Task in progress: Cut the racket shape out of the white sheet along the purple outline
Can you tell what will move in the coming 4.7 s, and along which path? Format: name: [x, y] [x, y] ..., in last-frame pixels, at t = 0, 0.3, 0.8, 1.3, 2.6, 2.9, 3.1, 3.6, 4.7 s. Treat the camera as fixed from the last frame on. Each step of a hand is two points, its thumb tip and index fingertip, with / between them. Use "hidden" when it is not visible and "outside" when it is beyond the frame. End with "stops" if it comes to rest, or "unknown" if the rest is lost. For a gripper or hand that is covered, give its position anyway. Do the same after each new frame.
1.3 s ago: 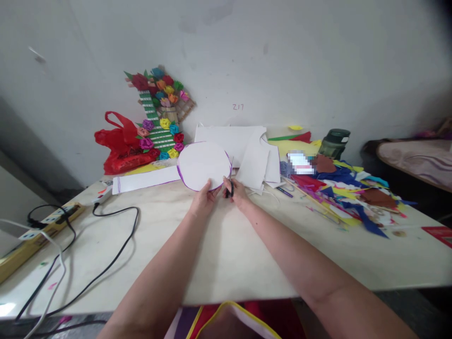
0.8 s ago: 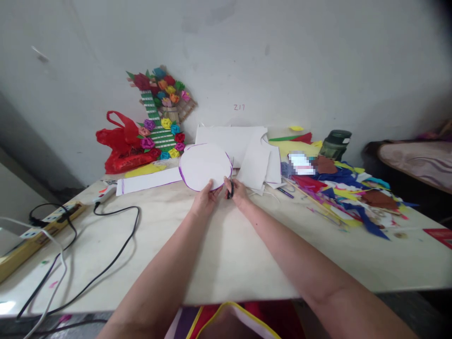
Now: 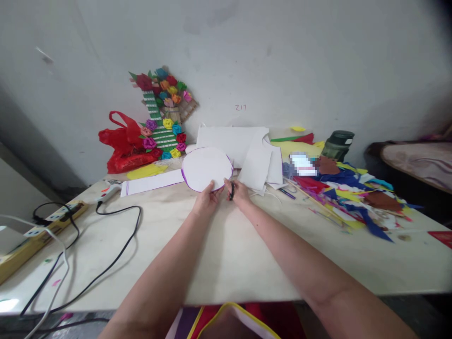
white racket-shaped cutout with purple outline: [197, 171] [197, 172] [196, 172] [197, 171] [197, 169] [198, 167] [199, 162] [204, 165] [234, 159]
black-handled scissors: [232, 186] [232, 187] [231, 187] [235, 184] hidden [238, 182] [242, 180] [244, 187] [229, 193]
left hand: [214, 183]/[210, 175] [213, 183]/[210, 175] [213, 183]/[209, 176] [211, 183]/[206, 176] [213, 182]/[209, 175] [211, 182]/[207, 175] [208, 180]/[205, 178] [206, 179]/[206, 178] [193, 177]/[193, 177]

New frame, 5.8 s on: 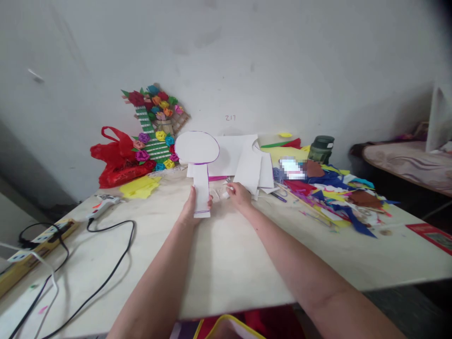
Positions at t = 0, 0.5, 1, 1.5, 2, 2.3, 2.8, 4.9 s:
white racket-shaped cutout with purple outline: [199, 156] [193, 154] [188, 152] [197, 152] [188, 156] [194, 167] [200, 170] [191, 177]
white offcut with long narrow tip: [248, 169] [248, 169] [248, 169] [248, 169] [244, 172] [259, 167] [244, 166] [208, 176]
wide white offcut with curved notch: [266, 171] [266, 171] [266, 171] [266, 171] [266, 171] [266, 171] [266, 171] [257, 170]
left hand: [192, 186]/[209, 190] [190, 186]/[207, 191] [191, 186]/[206, 191] [195, 185]/[209, 192] [190, 185]/[204, 189] [202, 188]/[208, 194] [205, 195]/[190, 193] [206, 190]/[205, 191]
right hand: [228, 188]/[227, 185] [233, 196]/[232, 190] [222, 197]/[222, 191] [248, 185]/[260, 177] [239, 188]/[255, 175] [249, 181]/[256, 177] [246, 182]/[253, 176] [268, 184]/[277, 179]

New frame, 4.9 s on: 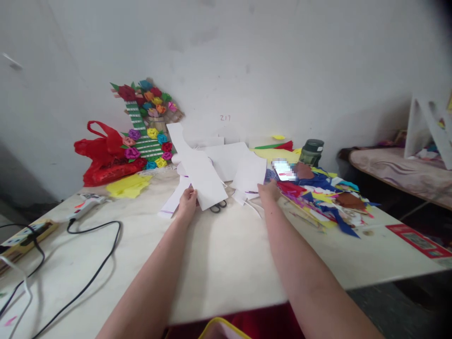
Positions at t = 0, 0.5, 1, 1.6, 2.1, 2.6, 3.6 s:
white offcut with long narrow tip: [201, 176] [204, 177] [210, 172] [202, 166] [208, 159] [207, 164] [201, 151]
wide white offcut with curved notch: [249, 171] [236, 184] [215, 204] [209, 202] [210, 197] [210, 198] [200, 193]
left hand: [198, 190]/[197, 191] [198, 189]/[196, 189] [201, 189]/[200, 187] [195, 187]/[198, 185] [201, 188]/[203, 190] [202, 189]/[204, 190] [191, 184]/[193, 186]

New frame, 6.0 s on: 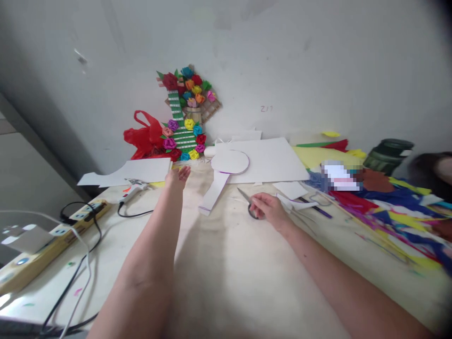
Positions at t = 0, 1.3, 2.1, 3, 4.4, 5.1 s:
black-handled scissors: [251, 203] [237, 179] [238, 182] [251, 197] [249, 207] [249, 207]
purple marker pen: [321, 211] [321, 211] [321, 211] hidden [201, 167] [212, 170]
right hand: [253, 198]/[252, 201] [261, 199]/[259, 192] [271, 198]/[272, 195] [331, 191]/[333, 189] [239, 212]/[237, 198] [248, 197]/[242, 190]

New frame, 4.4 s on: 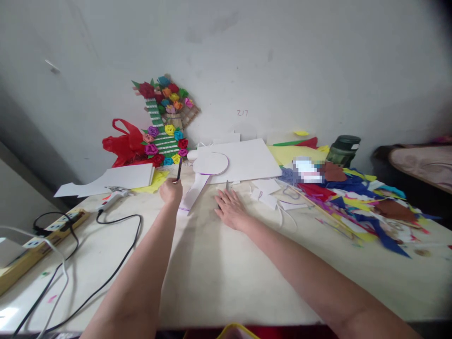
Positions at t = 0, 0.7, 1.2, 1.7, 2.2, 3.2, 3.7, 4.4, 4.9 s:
black-handled scissors: [227, 188] [227, 188] [227, 188] [227, 188] [227, 188] [227, 188] [227, 188] [227, 188] [218, 202]
purple marker pen: [179, 170] [190, 173] [186, 181] stops
small white paper scraps: [270, 195] [270, 195] [276, 195] [298, 197] stops
left hand: [179, 181]/[177, 180] [192, 180]/[192, 176] [231, 200]/[226, 192] [232, 199]/[227, 193] [232, 198]/[228, 194] [230, 198]/[227, 193] [226, 198]/[227, 195] [218, 193]/[220, 186] [198, 193]/[186, 189]
right hand: [215, 210]/[215, 197] [224, 196]/[220, 189] [236, 193]/[239, 185] [259, 189]/[266, 187] [244, 186]/[246, 182] [250, 192]/[254, 191] [247, 191]/[257, 185] [244, 186]/[251, 191] [221, 205]/[225, 199]

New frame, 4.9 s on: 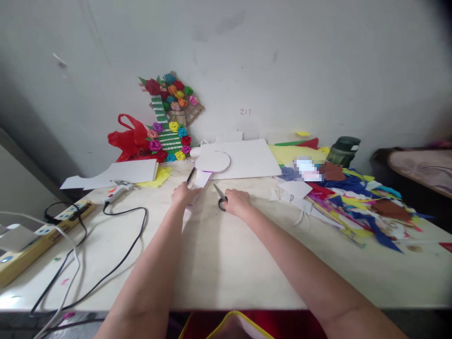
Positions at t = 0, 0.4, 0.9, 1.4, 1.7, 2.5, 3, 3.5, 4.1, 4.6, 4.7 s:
white racket-shaped cutout with purple outline: [208, 168] [205, 151] [204, 149] [206, 149] [208, 150] [196, 163] [199, 161] [200, 163] [203, 161] stops
black-handled scissors: [221, 198] [230, 196] [241, 194] [235, 188] [233, 191] [230, 196] [227, 194] [227, 197] [225, 193] stops
left hand: [201, 188]/[189, 185] [204, 183]/[198, 184] [214, 181]/[213, 184] [215, 181]/[215, 184] [219, 181]/[219, 183] [208, 179]/[207, 181] [210, 179]/[210, 181] [211, 179]/[211, 181] [214, 179]/[214, 180] stops

